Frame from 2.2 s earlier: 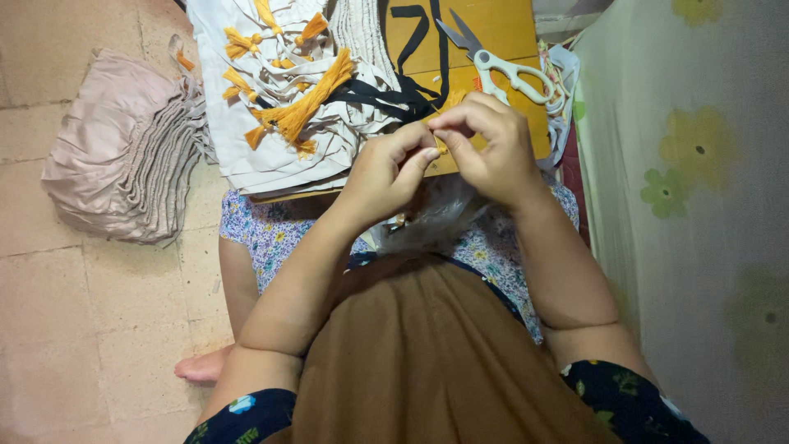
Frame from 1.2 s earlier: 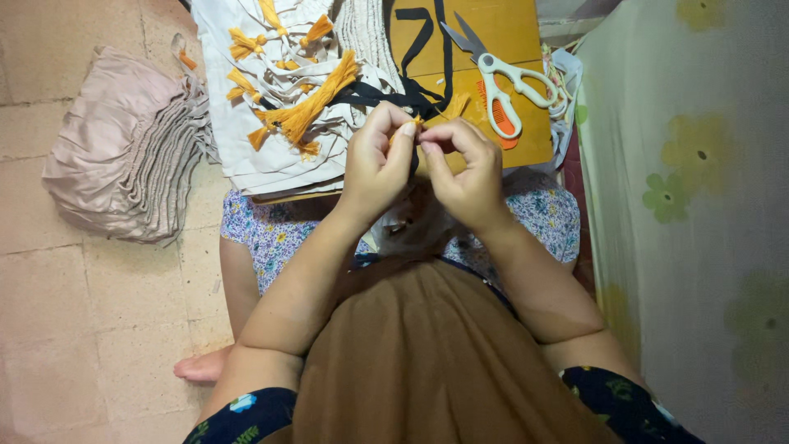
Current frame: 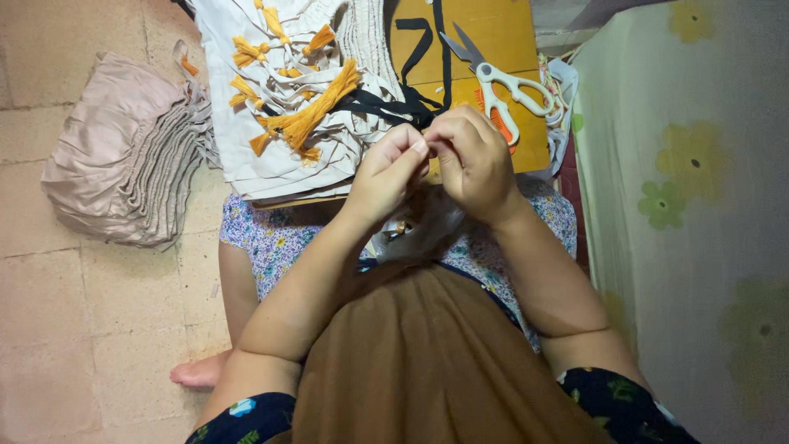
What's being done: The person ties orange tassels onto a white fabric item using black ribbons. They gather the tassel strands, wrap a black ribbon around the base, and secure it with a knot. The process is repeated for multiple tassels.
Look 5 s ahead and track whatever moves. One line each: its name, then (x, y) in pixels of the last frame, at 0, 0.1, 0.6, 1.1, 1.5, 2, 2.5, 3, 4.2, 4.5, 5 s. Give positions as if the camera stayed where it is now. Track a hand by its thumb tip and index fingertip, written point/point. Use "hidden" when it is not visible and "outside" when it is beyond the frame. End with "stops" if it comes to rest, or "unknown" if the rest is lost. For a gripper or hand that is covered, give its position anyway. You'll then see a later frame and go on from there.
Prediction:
orange thread tassel: (425, 150) (424, 145) (428, 144) (417, 151) (412, 163) (429, 166) (421, 167) (431, 168) (426, 155) (419, 162) (412, 158)
black ribbon drawstring: (419, 126) (420, 125) (401, 153) (406, 175) (413, 173) (424, 139) (411, 145) (399, 161) (391, 160) (414, 165) (415, 181)
left hand: (422, 144)/(427, 159) (411, 140)/(430, 145) (428, 146)/(425, 145) (408, 143)/(409, 154) (413, 136)/(422, 144) (431, 159)/(431, 162) (424, 160)/(424, 166) (427, 159)/(428, 161) (413, 148)/(409, 160) (404, 143)/(410, 156) (405, 157)/(410, 160)
right hand: (429, 133)/(427, 138) (431, 128)/(429, 133) (430, 128)/(428, 131) (424, 140)/(422, 140) (426, 148)/(422, 142) (450, 125)/(441, 116) (423, 165)/(430, 158) (434, 153)/(438, 156) (445, 146)/(447, 150) (436, 150)/(438, 158) (411, 173)/(413, 175)

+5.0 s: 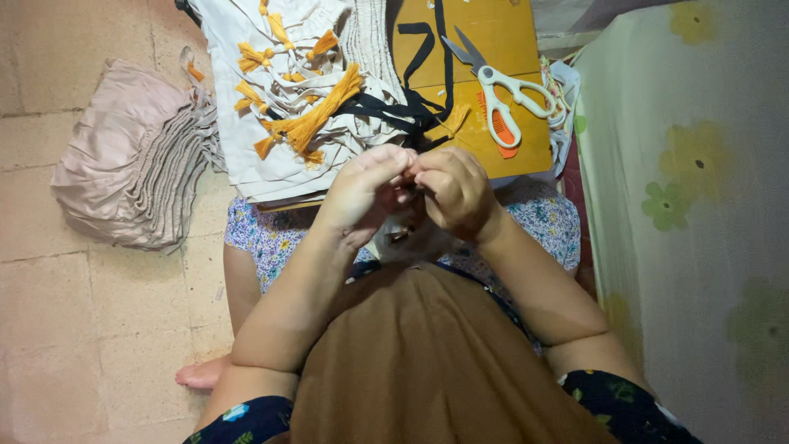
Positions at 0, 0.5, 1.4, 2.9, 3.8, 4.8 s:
orange thread tassel: (414, 160) (407, 156) (411, 174) (413, 143) (424, 137) (445, 146)
black ribbon drawstring: (417, 183) (409, 157) (409, 180) (404, 164) (414, 161) (410, 147)
left hand: (407, 158)/(412, 162) (405, 162)/(406, 163) (405, 162)/(407, 167) (390, 131)/(392, 138) (410, 151)/(406, 138) (422, 155)/(407, 127)
right hand: (413, 174)/(415, 176) (425, 143)/(416, 135) (413, 155)/(412, 164) (428, 121)/(430, 130) (424, 135)/(421, 138) (445, 112)/(438, 113)

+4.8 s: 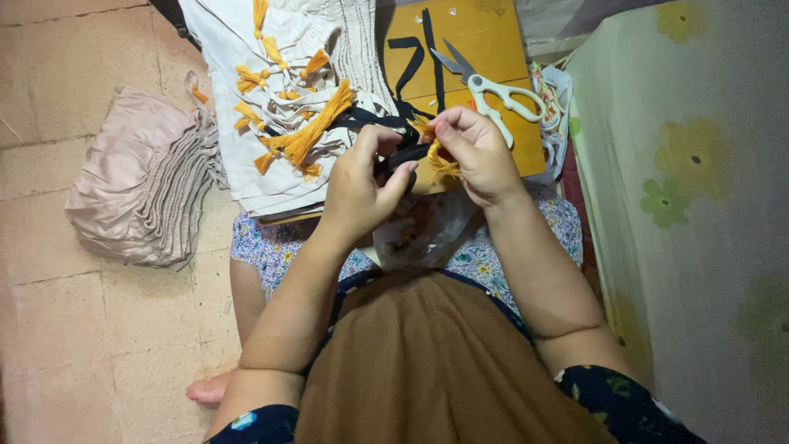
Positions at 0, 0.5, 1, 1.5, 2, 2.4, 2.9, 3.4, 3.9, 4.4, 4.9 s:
orange thread tassel: (438, 154) (427, 160) (434, 149) (420, 157) (418, 152) (423, 156) (415, 162) (415, 164) (413, 158) (411, 152) (409, 145)
black ribbon drawstring: (402, 157) (398, 156) (394, 164) (398, 173) (396, 170) (396, 169) (397, 173) (398, 172) (405, 176) (401, 181) (407, 169)
left hand: (415, 163)/(398, 137) (414, 153)/(417, 144) (416, 160)/(417, 154) (412, 164)/(413, 154) (412, 167)/(411, 148) (413, 165)/(410, 156) (410, 162)/(409, 158) (407, 161)/(405, 156) (409, 158)/(403, 165) (407, 170)/(412, 174) (394, 158)/(398, 149)
right hand: (435, 121)/(429, 123) (441, 126)/(442, 113) (415, 153)/(413, 141) (422, 150)/(422, 143) (420, 153)/(421, 145) (430, 159)/(434, 156) (417, 172)/(427, 158) (425, 162)/(424, 164) (412, 162)/(405, 150) (408, 176)/(406, 166) (409, 148)/(408, 142)

